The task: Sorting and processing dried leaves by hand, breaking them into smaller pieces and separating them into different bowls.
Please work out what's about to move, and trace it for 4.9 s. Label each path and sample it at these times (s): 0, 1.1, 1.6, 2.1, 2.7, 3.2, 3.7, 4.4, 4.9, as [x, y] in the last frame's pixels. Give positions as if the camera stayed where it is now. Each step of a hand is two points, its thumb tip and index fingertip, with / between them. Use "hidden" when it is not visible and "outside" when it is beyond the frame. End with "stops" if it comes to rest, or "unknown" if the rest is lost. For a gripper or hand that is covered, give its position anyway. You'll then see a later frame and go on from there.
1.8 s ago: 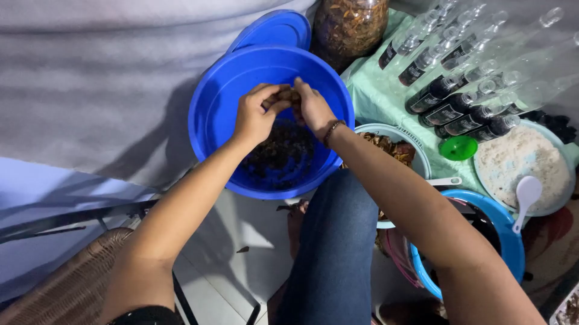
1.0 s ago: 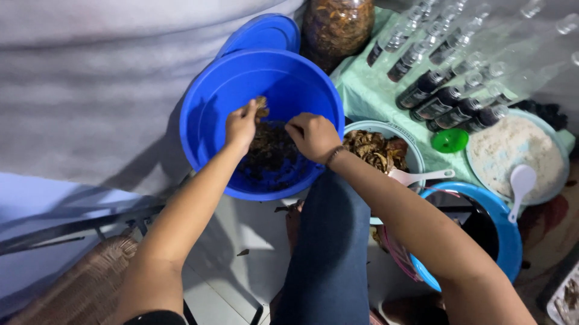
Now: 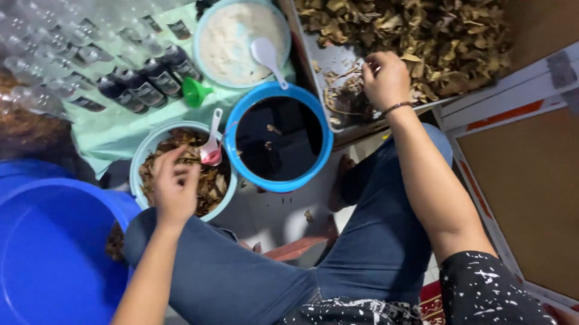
small bunch of dried brown leaves: hidden hidden [335, 18] [370, 29] [376, 33] [375, 35] [375, 27] [369, 33] [371, 30]
left hand: [197, 169]/[185, 150] [322, 20]/[328, 14] [332, 19]/[331, 17] [364, 28]/[366, 28] [332, 50]/[331, 41] [330, 35]/[329, 34] [366, 33]/[369, 26] [309, 17]/[314, 2] [306, 19]/[313, 10]
right hand: [365, 67]/[367, 65] [385, 33]/[380, 34] [382, 37]/[377, 37] [367, 34]/[370, 22] [372, 35]/[375, 33] [373, 35]/[375, 35] [378, 26]/[381, 16] [374, 33]/[372, 32] [376, 31]/[374, 28]

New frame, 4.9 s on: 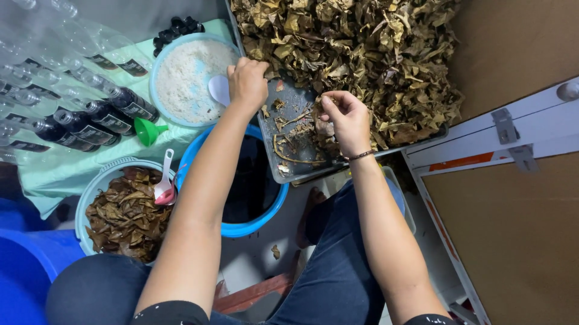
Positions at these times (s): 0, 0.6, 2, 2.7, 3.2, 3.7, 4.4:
small bunch of dried brown leaves: [321, 100] [319, 100] [310, 104] [312, 101] [313, 100] [308, 103] [295, 131]
left hand: [258, 77]/[266, 68] [267, 82]/[270, 75] [268, 60]/[264, 60] [256, 65]/[255, 71] [264, 71]/[254, 72] [288, 89]/[284, 80] [301, 142]/[292, 128]
right hand: [326, 102]/[324, 97] [323, 99]/[323, 94] [312, 107]/[314, 99] [315, 104]/[316, 96] [317, 104]/[318, 96] [312, 108]/[314, 97] [299, 135]/[300, 122]

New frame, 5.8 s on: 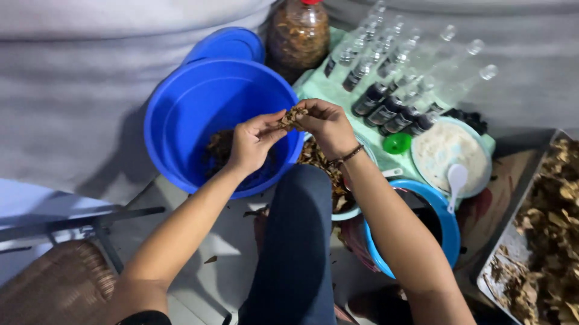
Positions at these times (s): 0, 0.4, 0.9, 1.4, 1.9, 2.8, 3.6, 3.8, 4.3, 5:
small bunch of dried brown leaves: [292, 118] [252, 117] [236, 108] [240, 110] [242, 104] [235, 103] [244, 102] [240, 107] [231, 106] [234, 98]
left hand: [289, 134]/[284, 115] [249, 125]/[244, 112] [238, 105]/[236, 102] [236, 98]/[237, 106] [235, 106]/[242, 103] [235, 104]/[237, 107] [238, 110]/[242, 88] [238, 116]/[239, 102] [234, 105]/[236, 106] [236, 99]/[232, 81]
right hand: [299, 116]/[300, 105] [259, 114]/[258, 104] [241, 114]/[240, 97] [235, 115]/[253, 123] [243, 107]/[247, 122] [238, 104]/[232, 94] [240, 106]/[242, 107] [239, 112]/[243, 109] [234, 113]/[228, 92] [238, 95]/[240, 95]

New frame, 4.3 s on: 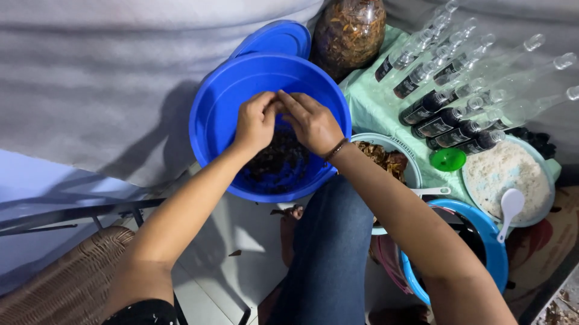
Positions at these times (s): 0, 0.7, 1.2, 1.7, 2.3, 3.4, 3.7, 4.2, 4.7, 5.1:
left hand: [281, 104]/[283, 104] [284, 97]/[282, 79] [275, 101]/[278, 99] [269, 93]/[272, 99] [278, 98]/[278, 99] [277, 100]/[282, 108] [278, 97]/[275, 109] [283, 104]/[286, 94] [279, 108]/[281, 102] [285, 111]/[284, 113]
right hand: [281, 112]/[278, 90] [285, 93]/[288, 93] [283, 101]/[287, 102] [280, 99]/[281, 99] [283, 94]/[282, 96] [283, 104]/[279, 97] [284, 103]/[283, 106] [285, 103]/[289, 95] [283, 103]/[286, 100] [288, 107]/[280, 99]

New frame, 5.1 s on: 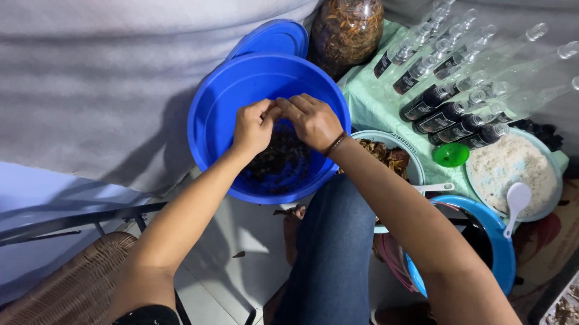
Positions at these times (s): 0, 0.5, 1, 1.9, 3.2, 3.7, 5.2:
small bunch of dried brown leaves: [274, 108] [278, 96] [282, 102] [274, 109] [279, 110] [279, 115] [269, 125]
left hand: [281, 110]/[281, 113] [271, 100]/[276, 105] [283, 110]/[284, 94] [272, 99]/[274, 100] [279, 103]/[277, 114] [282, 119]/[283, 108] [260, 119]/[262, 123]
right hand: [284, 107]/[276, 99] [277, 94]/[277, 102] [285, 98]/[289, 97] [279, 102]/[277, 106] [280, 109]/[279, 110] [280, 108]/[279, 114] [326, 130]/[323, 127]

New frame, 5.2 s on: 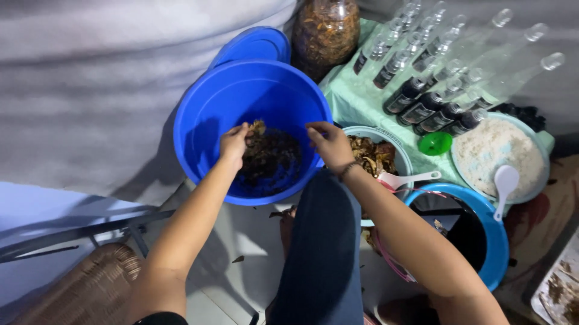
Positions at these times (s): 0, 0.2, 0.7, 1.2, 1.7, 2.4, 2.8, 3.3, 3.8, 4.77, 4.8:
left hand: [246, 124]/[249, 128] [245, 128]/[239, 126] [325, 133]/[323, 120] [468, 190]/[477, 178] outside outside outside outside outside outside outside
right hand: [309, 131]/[307, 128] [375, 153]/[369, 146] [552, 248]/[551, 239] outside outside outside outside outside outside outside outside

